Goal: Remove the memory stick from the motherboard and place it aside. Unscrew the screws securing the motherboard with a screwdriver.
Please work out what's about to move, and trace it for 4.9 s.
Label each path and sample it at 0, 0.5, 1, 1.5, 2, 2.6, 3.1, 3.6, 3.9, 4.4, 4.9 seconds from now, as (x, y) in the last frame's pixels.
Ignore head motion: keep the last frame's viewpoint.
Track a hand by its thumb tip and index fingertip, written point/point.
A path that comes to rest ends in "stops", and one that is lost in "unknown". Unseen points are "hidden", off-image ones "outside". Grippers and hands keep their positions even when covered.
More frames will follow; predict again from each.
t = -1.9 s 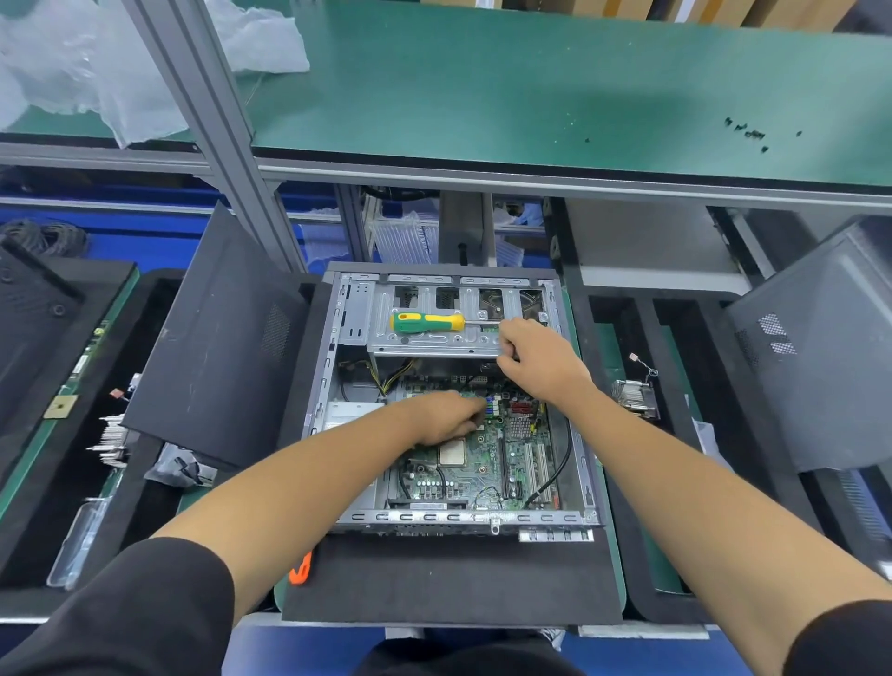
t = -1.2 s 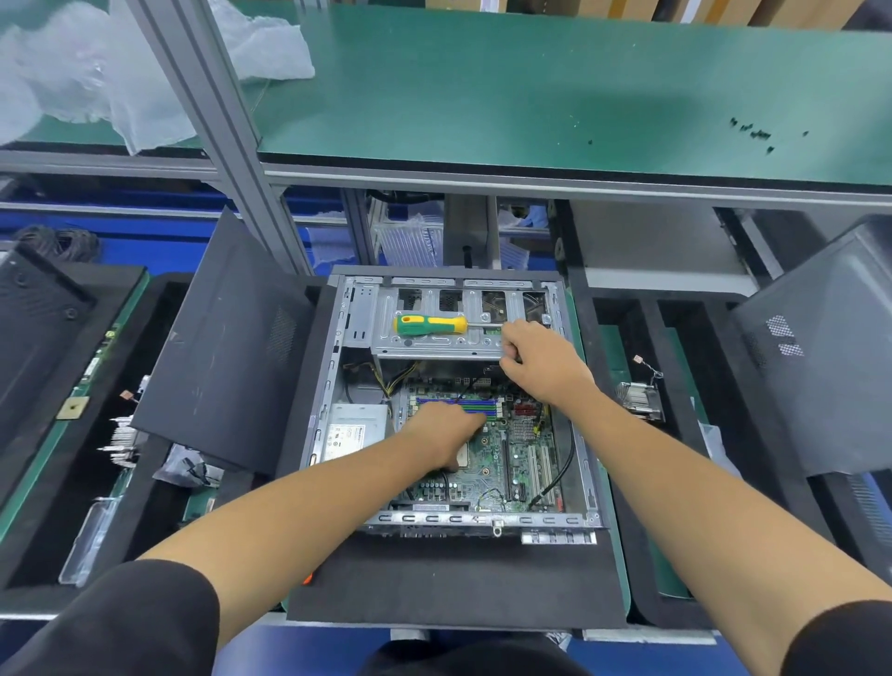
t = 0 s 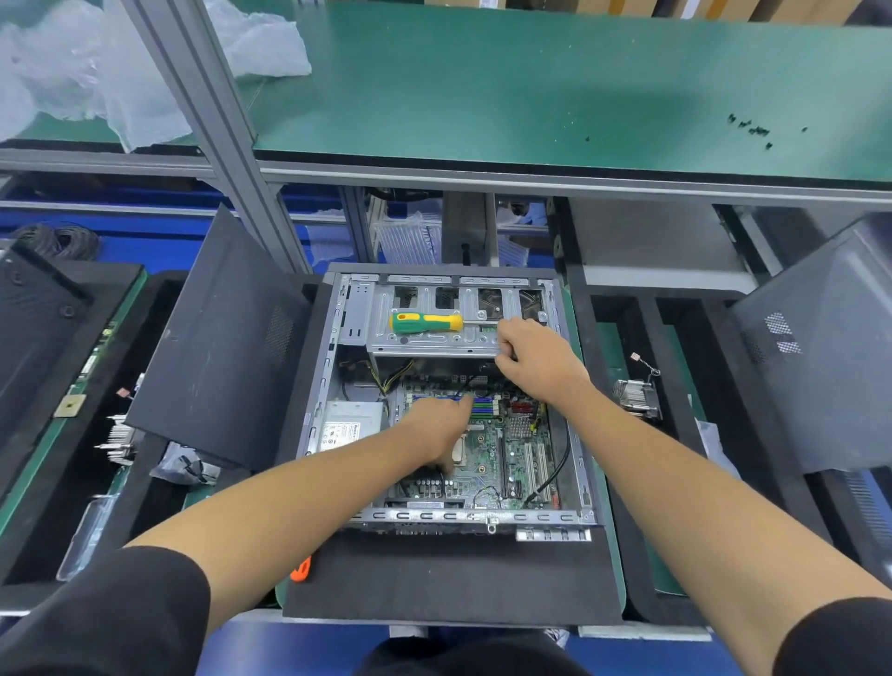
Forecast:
small square CPU chip: (457, 452) (462, 436) (466, 419) (547, 353) (644, 378) (621, 446) (602, 449) stops
left hand: (451, 473)/(461, 393) (445, 477)/(469, 440) (468, 446)/(471, 430) (553, 368)/(547, 341) (591, 393)/(603, 369) (585, 455)/(594, 404) (592, 421)/(601, 392) (607, 370)/(616, 363) (587, 307)/(592, 297) (440, 333)/(440, 308) (433, 330)/(421, 302)
right hand: (507, 354)/(513, 358) (507, 354)/(513, 357) (508, 353)/(513, 355) (558, 324)/(554, 343) (656, 364)/(661, 365) (638, 438)/(640, 436) (621, 440)/(622, 440) (619, 429)/(633, 436) (622, 376)/(619, 395) (539, 325)/(537, 316) (485, 340)/(480, 314)

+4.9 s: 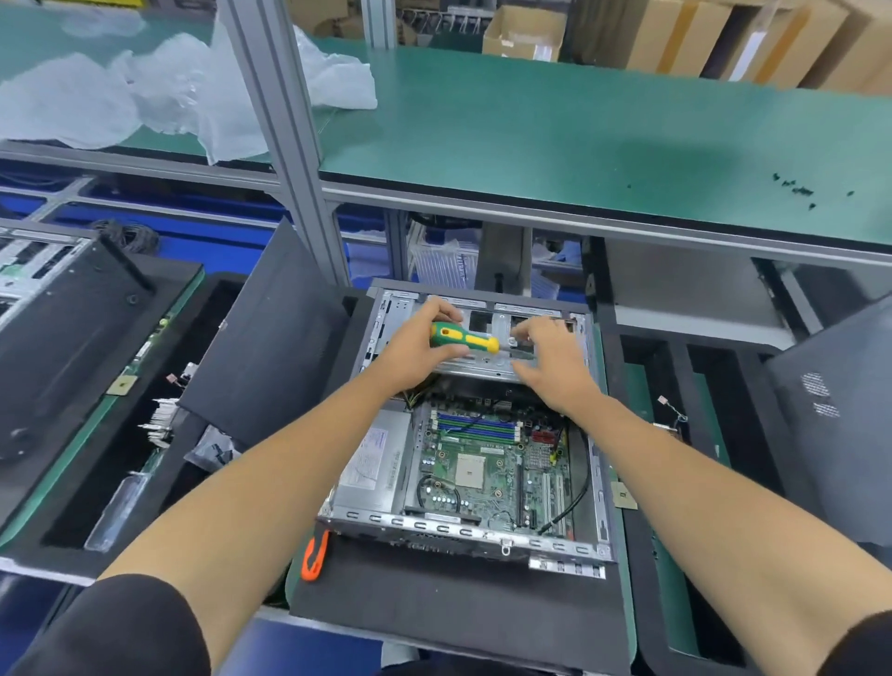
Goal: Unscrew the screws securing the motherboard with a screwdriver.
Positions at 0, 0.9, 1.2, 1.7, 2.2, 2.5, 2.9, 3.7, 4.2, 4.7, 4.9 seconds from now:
green and yellow screwdriver: (475, 339) (487, 372) (499, 384) (531, 398) (543, 403) stops
left hand: (466, 350)/(458, 322) (498, 383)/(495, 352) (509, 398)/(503, 368) (502, 415)/(505, 403) (508, 429)/(530, 406) (502, 433)/(529, 408) (500, 434)/(528, 411) (501, 433)/(527, 410) (518, 449)/(520, 428) (523, 434)/(524, 435) (521, 433)/(521, 438)
right hand: (514, 366)/(512, 340) (482, 399)/(490, 392) (488, 405)/(479, 383) (524, 402)/(530, 395) (537, 394)/(544, 392) (536, 398)/(544, 394) (536, 399)/(545, 395) (536, 399)/(545, 395) (536, 401)/(545, 397) (534, 401)/(543, 392) (535, 396)/(548, 390)

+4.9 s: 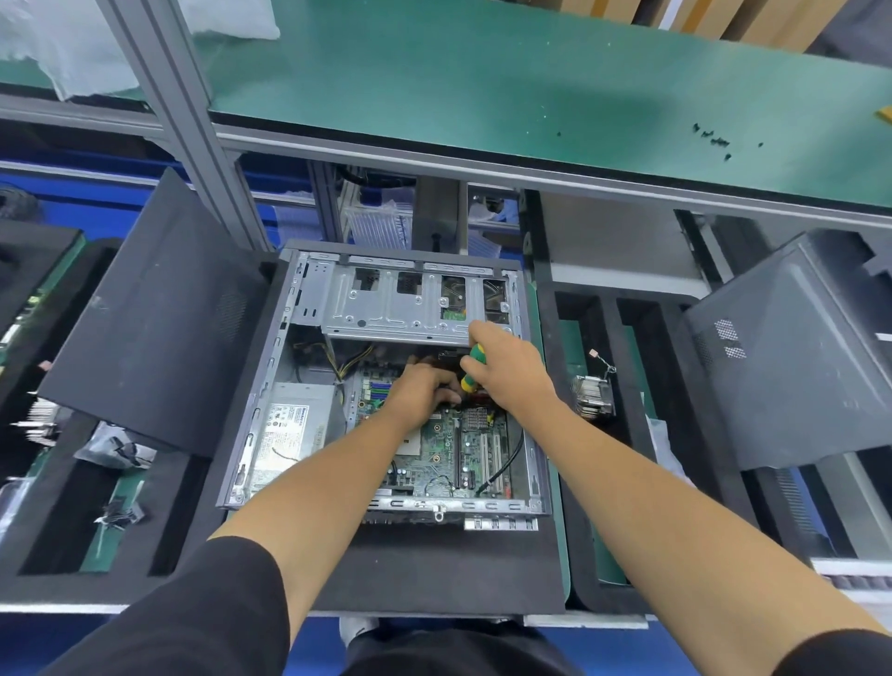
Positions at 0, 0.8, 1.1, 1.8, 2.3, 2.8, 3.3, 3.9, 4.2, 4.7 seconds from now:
left hand: (457, 396)/(457, 402) (456, 396)/(460, 401) (455, 397)/(459, 402) (454, 396)/(459, 402) (460, 396)/(459, 394) (465, 408)/(462, 389) (452, 411)/(454, 389) stops
right hand: (468, 359)/(480, 351) (467, 356)/(479, 349) (468, 356)/(479, 350) (469, 355)/(482, 351) (470, 360)/(479, 352) (469, 373)/(465, 366) (464, 379)/(457, 355) (487, 379)/(468, 360) (485, 383)/(478, 367) (490, 373)/(474, 376)

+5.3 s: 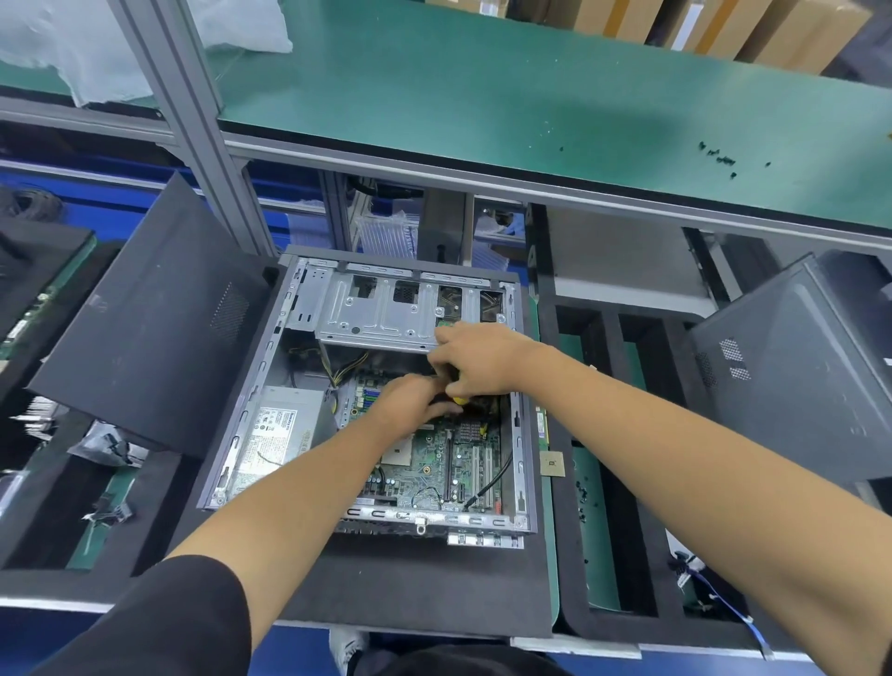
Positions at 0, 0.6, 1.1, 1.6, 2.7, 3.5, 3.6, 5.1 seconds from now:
right hand: (447, 390)/(449, 376) (460, 378)/(447, 380) (443, 381)/(449, 364) (451, 376)/(453, 366) (459, 383)/(451, 388) (444, 376)/(450, 372) (457, 380)/(449, 382) (442, 368)/(452, 362)

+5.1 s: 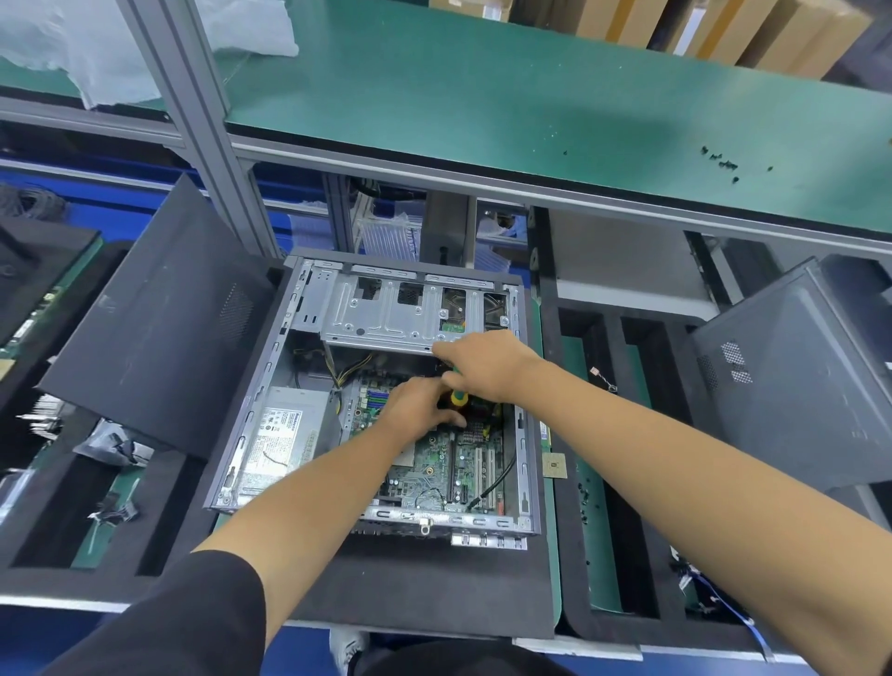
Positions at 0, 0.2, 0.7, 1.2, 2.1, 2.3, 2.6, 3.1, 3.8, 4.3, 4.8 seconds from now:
left hand: (467, 420)/(450, 397) (456, 414)/(453, 399) (468, 415)/(454, 396) (459, 421)/(453, 394) (450, 422)/(450, 402) stops
right hand: (445, 369)/(456, 363) (461, 379)/(453, 381) (443, 382)/(443, 368) (464, 380)/(447, 377) (484, 388)/(455, 378) (474, 391)/(455, 373) (478, 390)/(451, 383) (463, 390)/(460, 380) (477, 390)/(460, 385) (481, 387)/(450, 381) (466, 395)/(449, 376)

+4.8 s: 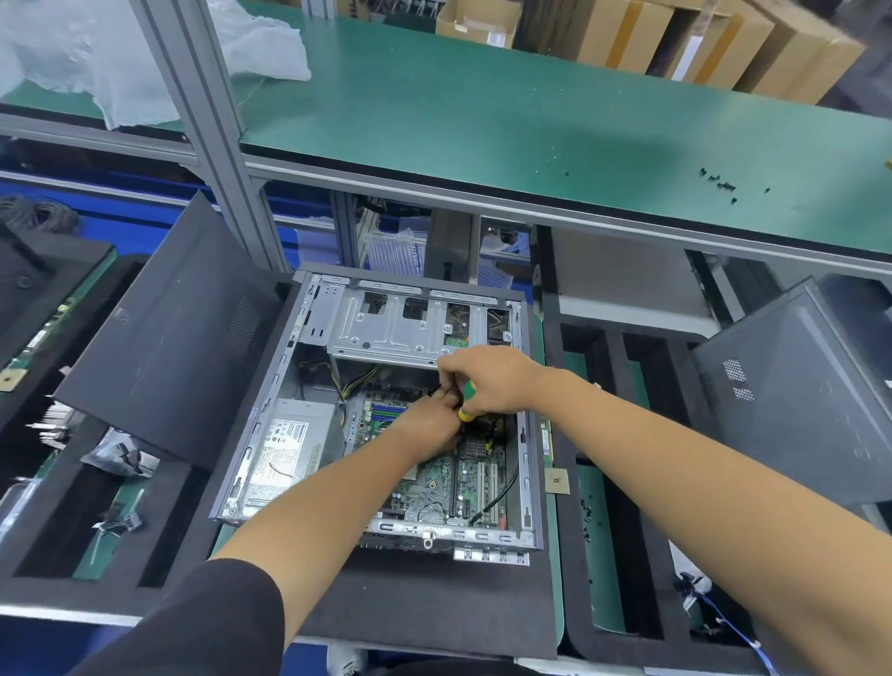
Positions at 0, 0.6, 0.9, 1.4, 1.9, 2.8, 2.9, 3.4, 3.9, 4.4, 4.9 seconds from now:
green and yellow screwdriver: (467, 403) (468, 405) (468, 405) (470, 407) (472, 407) (482, 397) (483, 396) (494, 390) stops
left hand: (453, 434)/(456, 405) (453, 432)/(453, 410) (452, 434)/(454, 408) (452, 437)/(455, 410) (453, 439)/(462, 412) (460, 429)/(458, 423) (458, 429)/(456, 422) (453, 421)/(456, 413) (476, 431)/(468, 429) (493, 432)/(482, 429) (476, 430)/(486, 421)
right hand: (470, 409)/(453, 390) (470, 410)/(458, 396) (473, 411)/(461, 398) (474, 410)/(464, 397) (477, 408)/(466, 397) (489, 394)/(479, 386) (489, 393)/(480, 386) (497, 388)/(490, 380) (495, 392)/(489, 384) (500, 387)/(494, 380) (500, 391)/(497, 384)

